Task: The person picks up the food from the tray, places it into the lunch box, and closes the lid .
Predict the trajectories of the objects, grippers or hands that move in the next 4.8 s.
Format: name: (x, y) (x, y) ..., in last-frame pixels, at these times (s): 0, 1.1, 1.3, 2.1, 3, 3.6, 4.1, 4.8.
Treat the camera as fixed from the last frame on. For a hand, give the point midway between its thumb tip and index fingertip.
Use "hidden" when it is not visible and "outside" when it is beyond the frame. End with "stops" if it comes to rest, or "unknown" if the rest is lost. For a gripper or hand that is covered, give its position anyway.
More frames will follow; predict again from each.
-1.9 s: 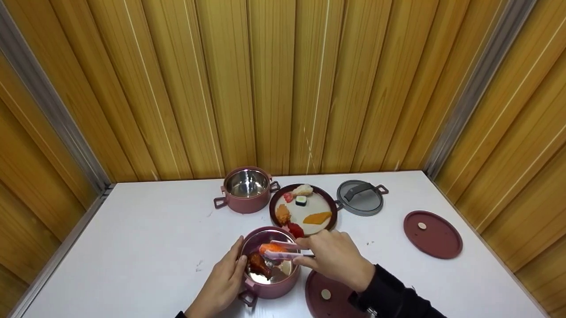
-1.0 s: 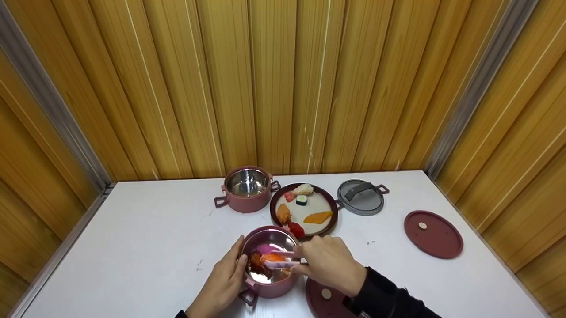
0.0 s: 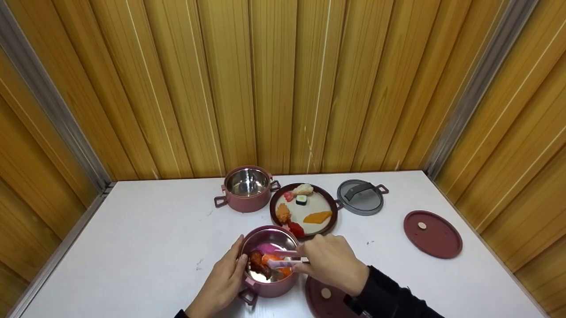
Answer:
pink tongs: (287, 259) (291, 249) (298, 234) (318, 218) (316, 228) stops
right hand: (304, 271) (307, 259) (313, 244) (329, 226) (330, 242) stops

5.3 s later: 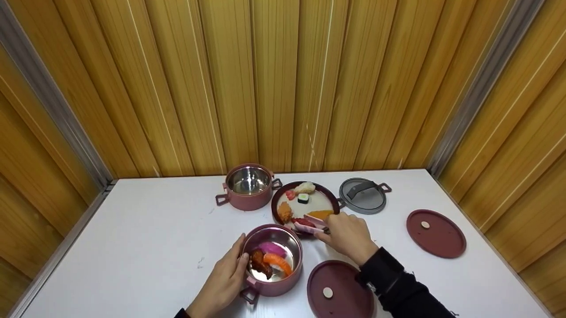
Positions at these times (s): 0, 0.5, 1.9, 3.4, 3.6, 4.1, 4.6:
pink tongs: (312, 225) (310, 225) (308, 223) (283, 267) stops
red tuna sushi: (302, 223) (302, 223) (297, 219) (273, 267) (271, 269) (271, 277) (271, 276)
right hand: (328, 237) (327, 237) (323, 232) (297, 274) (297, 273) (299, 277) (298, 278)

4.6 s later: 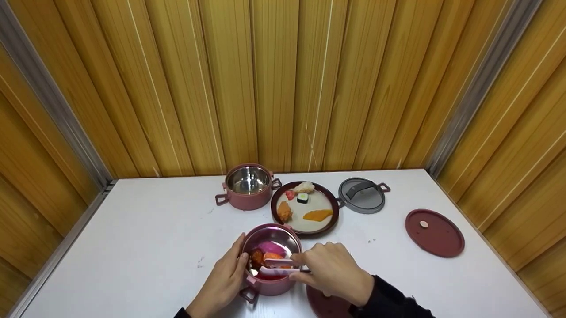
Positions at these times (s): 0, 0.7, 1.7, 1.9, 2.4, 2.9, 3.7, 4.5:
pink tongs: (282, 267) (282, 270) (283, 265) (283, 257) (291, 236) (299, 224) (302, 211) (295, 217)
right hand: (298, 277) (296, 281) (295, 270) (297, 264) (305, 241) (311, 232) (314, 220) (309, 225)

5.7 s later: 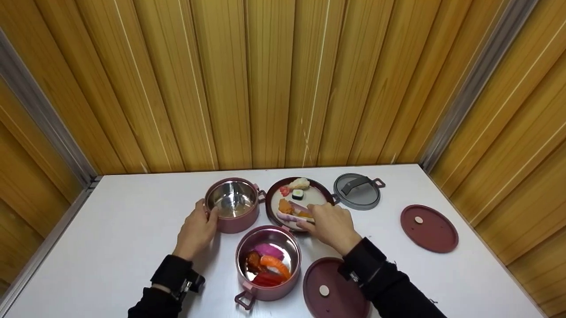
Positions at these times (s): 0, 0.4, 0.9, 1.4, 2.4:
pink tongs: (296, 214) (295, 212) (295, 211) (295, 210) (270, 191)
golden fried chicken piece: (285, 207) (285, 206) (286, 205) (286, 204) (261, 183)
right hand: (309, 222) (307, 221) (308, 222) (309, 220) (284, 201)

